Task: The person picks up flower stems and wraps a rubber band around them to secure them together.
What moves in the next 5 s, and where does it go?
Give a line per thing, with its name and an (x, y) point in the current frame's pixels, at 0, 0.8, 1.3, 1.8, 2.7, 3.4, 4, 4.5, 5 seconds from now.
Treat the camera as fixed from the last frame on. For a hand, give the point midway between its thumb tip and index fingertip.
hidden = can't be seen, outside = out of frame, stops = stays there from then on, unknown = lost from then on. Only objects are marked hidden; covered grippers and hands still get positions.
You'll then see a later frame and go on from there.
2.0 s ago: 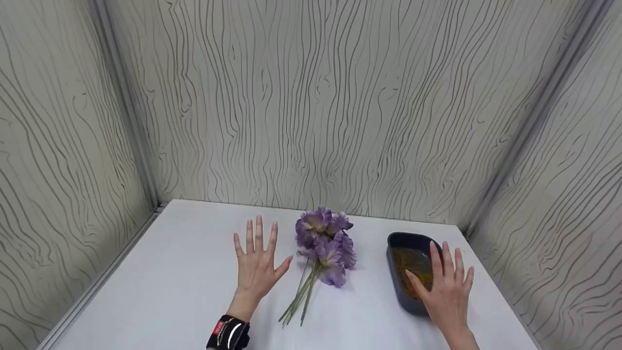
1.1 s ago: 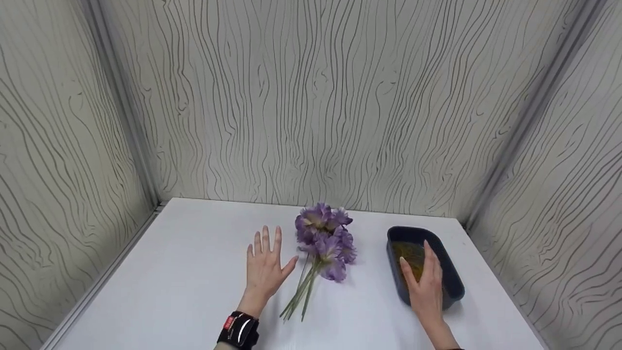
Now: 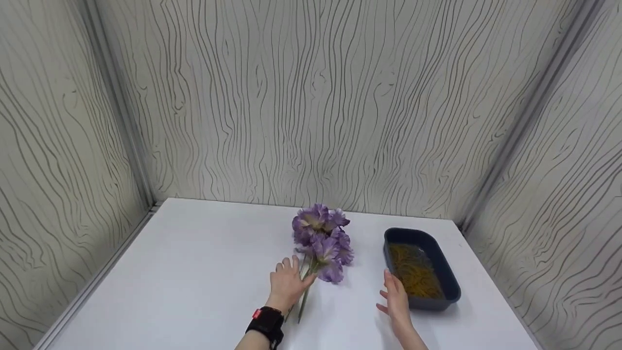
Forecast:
bunch of purple flowers: (322, 249) (322, 249) (321, 247) (320, 247) (317, 235) (309, 225) (304, 220) (298, 223) (286, 230)
left hand: (312, 275) (318, 282) (318, 282) (311, 285) (319, 279) (331, 270) (330, 267) (332, 266) (331, 272)
right hand: (397, 281) (375, 293) (366, 300) (361, 301) (348, 299) (330, 302) (328, 303) (335, 300) (339, 298)

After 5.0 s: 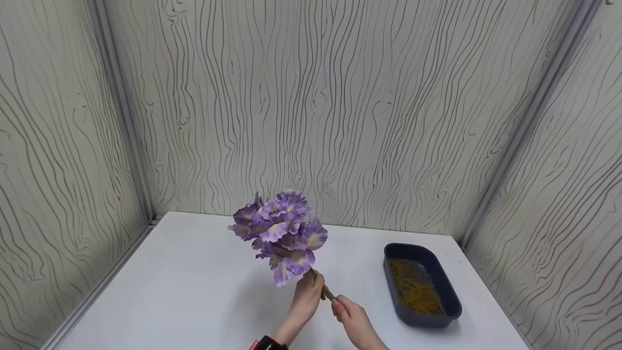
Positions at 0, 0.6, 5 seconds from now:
bunch of purple flowers: (287, 243) (277, 253) (248, 269)
left hand: (331, 286) (329, 289) (296, 306)
right hand: (339, 314) (343, 315) (413, 303)

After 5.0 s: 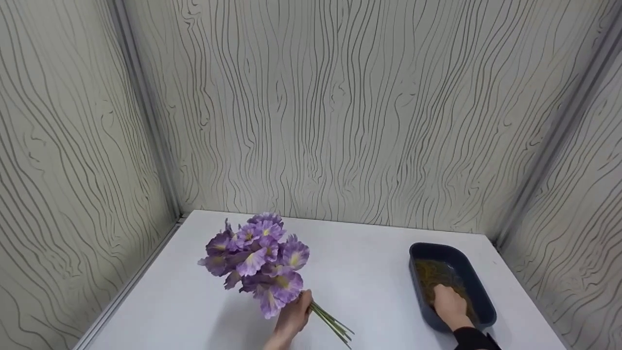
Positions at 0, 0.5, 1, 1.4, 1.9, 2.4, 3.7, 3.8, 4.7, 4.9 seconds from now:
bunch of purple flowers: (266, 270) (269, 268) (269, 258) (263, 250) (258, 242) (257, 238) (275, 238) (277, 238) (292, 250) (290, 249)
yellow rubber band: hidden (432, 289) (432, 274) (413, 263) (393, 263) (376, 279) (363, 279) (362, 280) (355, 274) (358, 272)
left hand: (316, 309) (318, 308) (324, 297) (320, 285) (320, 277) (321, 271) (334, 276) (336, 278) (349, 292) (346, 292)
right hand: (441, 308) (442, 293) (441, 271) (421, 260) (402, 262) (386, 277) (369, 273) (368, 272) (361, 259) (368, 254)

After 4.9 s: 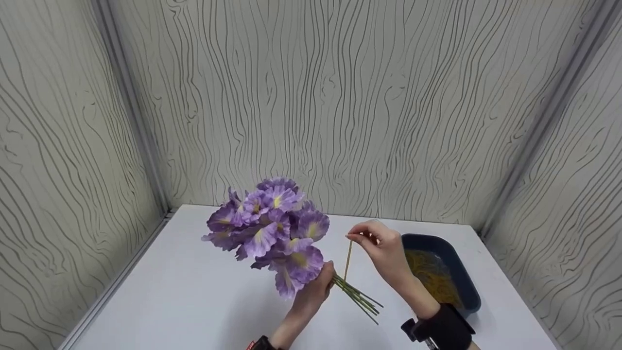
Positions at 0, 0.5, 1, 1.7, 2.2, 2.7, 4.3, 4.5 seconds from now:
bunch of purple flowers: (280, 241) (277, 238) (270, 236) (262, 233) (257, 241) (248, 243) hidden (268, 241)
yellow rubber band: (348, 262) (352, 264) (349, 271) (340, 272) (333, 277) (324, 279) (344, 265) (347, 265)
left hand: (336, 282) (339, 278) (341, 276) (337, 269) (331, 267) (320, 265) unknown
right hand: (358, 245) (368, 248) (359, 263) (344, 283) (334, 300) (327, 317) (372, 258) (376, 252)

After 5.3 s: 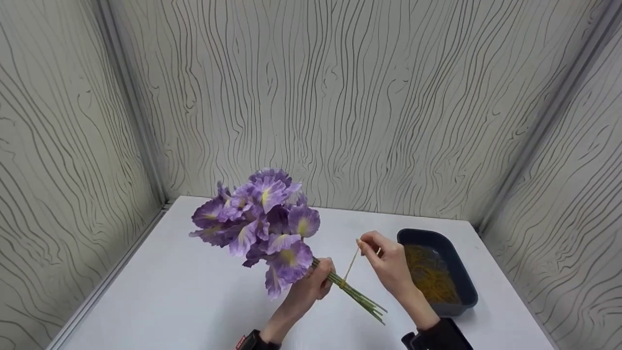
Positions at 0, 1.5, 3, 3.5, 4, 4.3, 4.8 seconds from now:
bunch of purple flowers: (270, 235) (256, 237) hidden hidden (278, 228) (280, 224) (274, 222)
yellow rubber band: (350, 268) (337, 271) (326, 274) (339, 276) stops
left hand: (338, 280) (335, 268) unknown
right hand: (366, 253) (337, 290) (340, 295) (362, 284) (371, 279) (373, 275) (367, 278)

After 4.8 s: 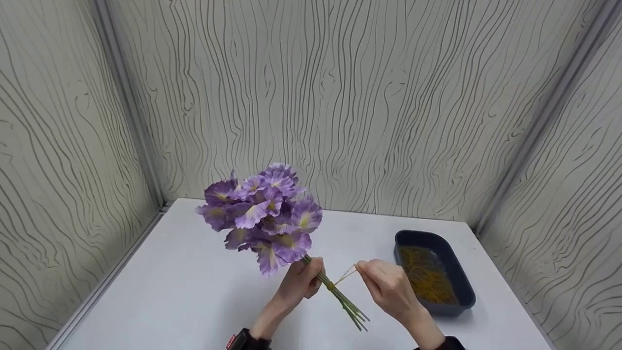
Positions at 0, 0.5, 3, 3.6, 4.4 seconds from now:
bunch of purple flowers: (272, 224) (273, 222) (255, 222) (248, 222) (242, 220)
left hand: (328, 280) (333, 278) (321, 267) (317, 263) (313, 257)
right hand: (365, 279) (363, 271) (356, 292) (360, 292) (365, 290)

